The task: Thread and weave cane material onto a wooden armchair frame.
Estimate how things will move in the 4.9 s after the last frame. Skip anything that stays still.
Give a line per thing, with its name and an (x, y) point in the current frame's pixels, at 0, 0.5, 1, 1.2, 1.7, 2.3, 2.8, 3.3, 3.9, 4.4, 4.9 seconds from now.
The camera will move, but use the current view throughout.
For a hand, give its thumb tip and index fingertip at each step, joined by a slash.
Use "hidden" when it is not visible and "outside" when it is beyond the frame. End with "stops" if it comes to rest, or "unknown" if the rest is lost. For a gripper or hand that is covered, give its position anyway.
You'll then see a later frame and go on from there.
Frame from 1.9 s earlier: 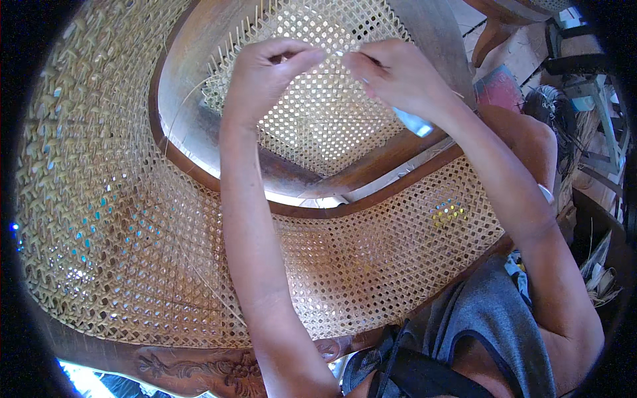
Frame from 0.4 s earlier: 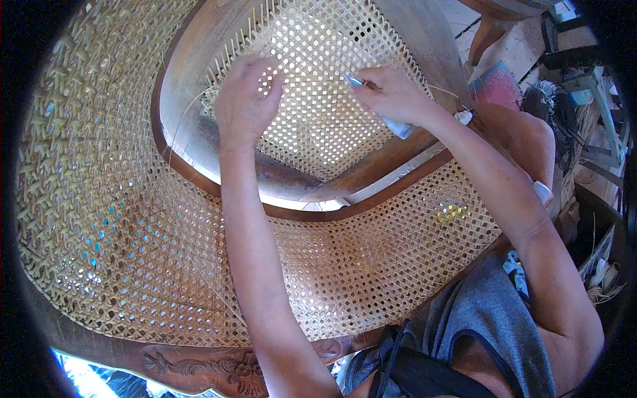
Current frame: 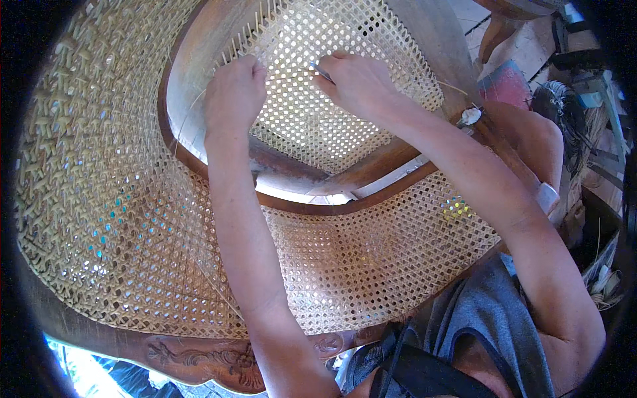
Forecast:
metal weaving tool with pale blue handle: (331, 80) (318, 71) (320, 84) (314, 80) (383, 74) (379, 77) (376, 79) (374, 76) (413, 81) (483, 104) (352, 106)
long thin cane strand: (284, 72) (273, 72) (280, 91) (262, 84) (294, 79) (290, 72) (285, 71) (293, 74) (302, 72) (433, 87) (298, 65)
left hand: (261, 73)/(253, 71) (246, 77)/(248, 74) (257, 86)/(260, 87) (230, 85)/(230, 80) (271, 81)/(261, 73) (258, 83)/(257, 75) (243, 71)/(241, 70) (256, 79)/(244, 71) (267, 81)/(264, 72) (411, 85)/(414, 81) (286, 66)/(281, 60)
right hand: (317, 81)/(333, 73) (317, 75)/(326, 71) (303, 97)/(306, 90) (297, 90)/(300, 86) (363, 71)/(367, 69) (360, 74)/(367, 72) (357, 78)/(367, 75) (357, 76)/(365, 74) (396, 79)/(403, 77) (457, 71)/(451, 78) (328, 88)/(340, 101)

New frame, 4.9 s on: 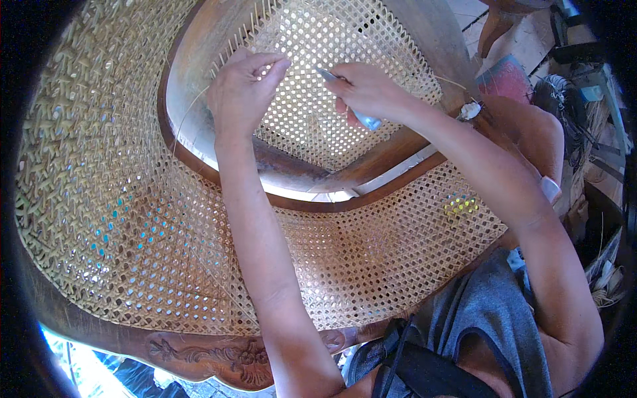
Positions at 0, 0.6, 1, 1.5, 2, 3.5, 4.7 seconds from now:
metal weaving tool with pale blue handle: (350, 101) (336, 95) (337, 93) (398, 95) (341, 92) (350, 97) (376, 97)
long thin cane strand: (296, 63) (297, 62) (280, 69) (342, 56) (311, 61) (324, 61) (336, 66)
left hand: (284, 63)/(279, 58) (290, 61)/(286, 58) (230, 55)/(234, 48) (337, 63)/(334, 59) (305, 60)/(300, 56) (317, 60)/(312, 56) (328, 63)/(325, 60)
right hand: (327, 84)/(339, 97) (317, 80)/(329, 94) (306, 69)/(330, 83) (356, 64)/(378, 77) (324, 71)/(334, 86) (334, 69)/(343, 83) (356, 75)/(364, 86)

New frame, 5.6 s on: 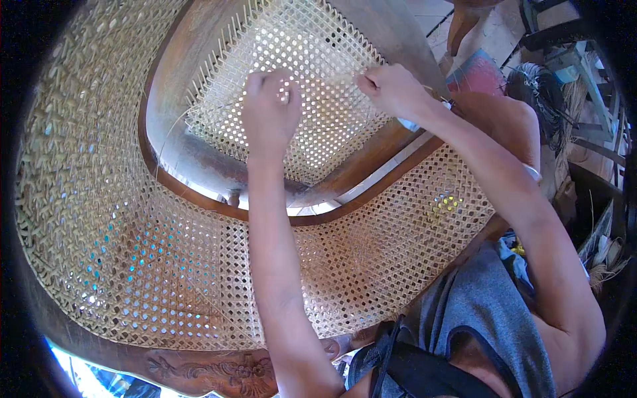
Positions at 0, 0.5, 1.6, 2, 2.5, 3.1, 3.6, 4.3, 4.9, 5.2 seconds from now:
metal weaving tool with pale blue handle: (391, 105) (322, 87) (355, 111) (346, 106) (343, 109) (399, 113) (348, 104) (399, 107) (424, 86) (416, 96)
long thin cane strand: (323, 78) (280, 81) (309, 75) (310, 73) (315, 81) (350, 75) (325, 78) (341, 76) (379, 74) (346, 61)
left hand: (292, 85)/(284, 74) (265, 89)/(263, 81) (301, 75)/(295, 71) (304, 74)/(296, 69) (311, 82)/(306, 78) (338, 81)/(340, 77) (319, 78)/(314, 75) (304, 79)/(307, 67) (357, 80)/(354, 69) (336, 65)/(334, 60)
right hand: (354, 82)/(365, 88) (304, 92)/(311, 84) (336, 95)/(347, 108) (331, 90)/(340, 105) (325, 86)/(333, 101) (360, 79)/(379, 101) (333, 85)/(342, 100) (369, 80)/(383, 91) (404, 82)/(411, 81) (390, 55)/(389, 76)

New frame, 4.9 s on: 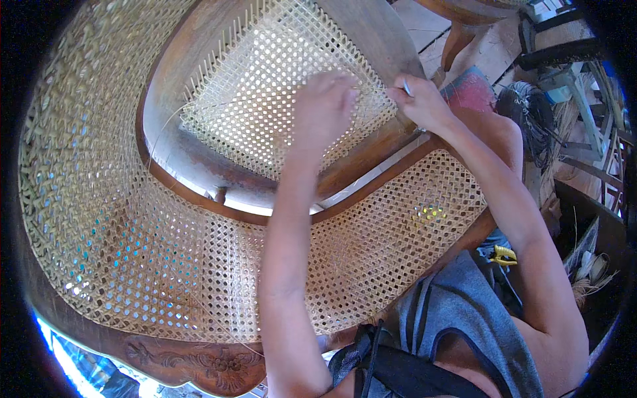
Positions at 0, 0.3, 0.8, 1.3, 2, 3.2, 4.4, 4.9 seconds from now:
metal weaving tool with pale blue handle: (411, 99) (402, 108) (345, 114) (352, 114) (392, 114) (424, 125) (368, 112) (423, 120)
long thin cane strand: (368, 86) (338, 71) (322, 86) (320, 86) (353, 79) (379, 88) (346, 87) (381, 87)
left hand: (347, 89)/(345, 79) (328, 74)/(327, 69) (314, 83)/(309, 81) (319, 89)/(318, 85) (349, 79)/(343, 77) (355, 89)/(353, 80) (337, 82)/(333, 82) (368, 90)/(366, 83)
right hand: (392, 94)/(399, 94) (380, 68)/(377, 87) (330, 95)/(339, 110) (327, 91)/(341, 107) (375, 92)/(383, 112) (400, 92)/(415, 113) (354, 98)/(353, 107) (398, 89)/(411, 108)

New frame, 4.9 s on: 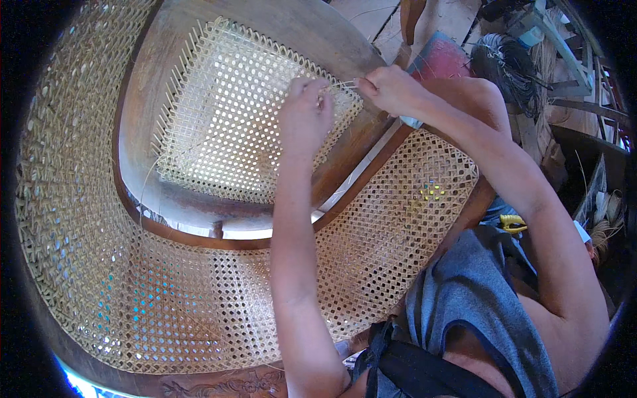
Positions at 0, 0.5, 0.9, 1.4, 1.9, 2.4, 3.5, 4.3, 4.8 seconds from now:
metal weaving tool with pale blue handle: (393, 106) (344, 111) (344, 112) (396, 111) (346, 112) (352, 110) (356, 113) (371, 111) (360, 120)
long thin cane strand: (341, 85) (309, 94) (312, 93) (349, 86) (317, 93) (314, 93) (324, 92) (334, 85) (336, 94)
left hand: (329, 91)/(325, 86) (301, 92)/(297, 89) (308, 95)/(305, 94) (340, 88)/(336, 86) (311, 92)/(303, 91) (315, 94)/(311, 92) (322, 85)/(318, 86) (336, 85)/(330, 89) (332, 88)/(325, 89)
right hand: (358, 82)/(379, 97) (328, 105)/(334, 111) (319, 102)/(328, 109) (357, 84)/(377, 99) (326, 95)/(335, 104) (326, 94)/(339, 106) (335, 97)/(343, 103) (346, 94)/(360, 107) (341, 102)/(344, 110)

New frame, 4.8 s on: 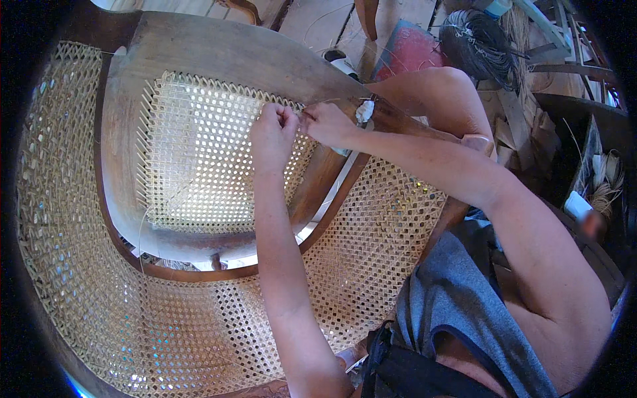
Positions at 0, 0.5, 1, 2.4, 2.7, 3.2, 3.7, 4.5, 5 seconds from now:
metal weaving tool with pale blue handle: (326, 134) (333, 129) (334, 127) (342, 175) (197, 209) (151, 219) (149, 213) (153, 204) (156, 202)
long thin cane strand: (299, 112) (299, 107) (300, 105) (152, 230) (152, 230) (146, 223) (148, 227) (163, 244) (188, 251)
yellow-handled cutters: hidden hidden hidden (489, 207) (521, 205) (227, 242) (179, 235) (347, 268) (485, 271)
left hand: (290, 110)/(284, 113) (292, 113)/(288, 111) (293, 111)/(290, 108) (356, 162)/(370, 158) (191, 198)/(193, 189) (146, 210)/(148, 210) (146, 208)/(151, 211) (150, 194)/(147, 194) (151, 198)/(142, 203)
right hand: (303, 121)/(310, 127) (311, 120)/(319, 117) (305, 114)/(312, 114) (484, 209)/(482, 193) (517, 211)/(504, 190) (218, 225)/(213, 217) (171, 220)/(171, 224) (492, 216)/(484, 208) (412, 229)/(398, 214)

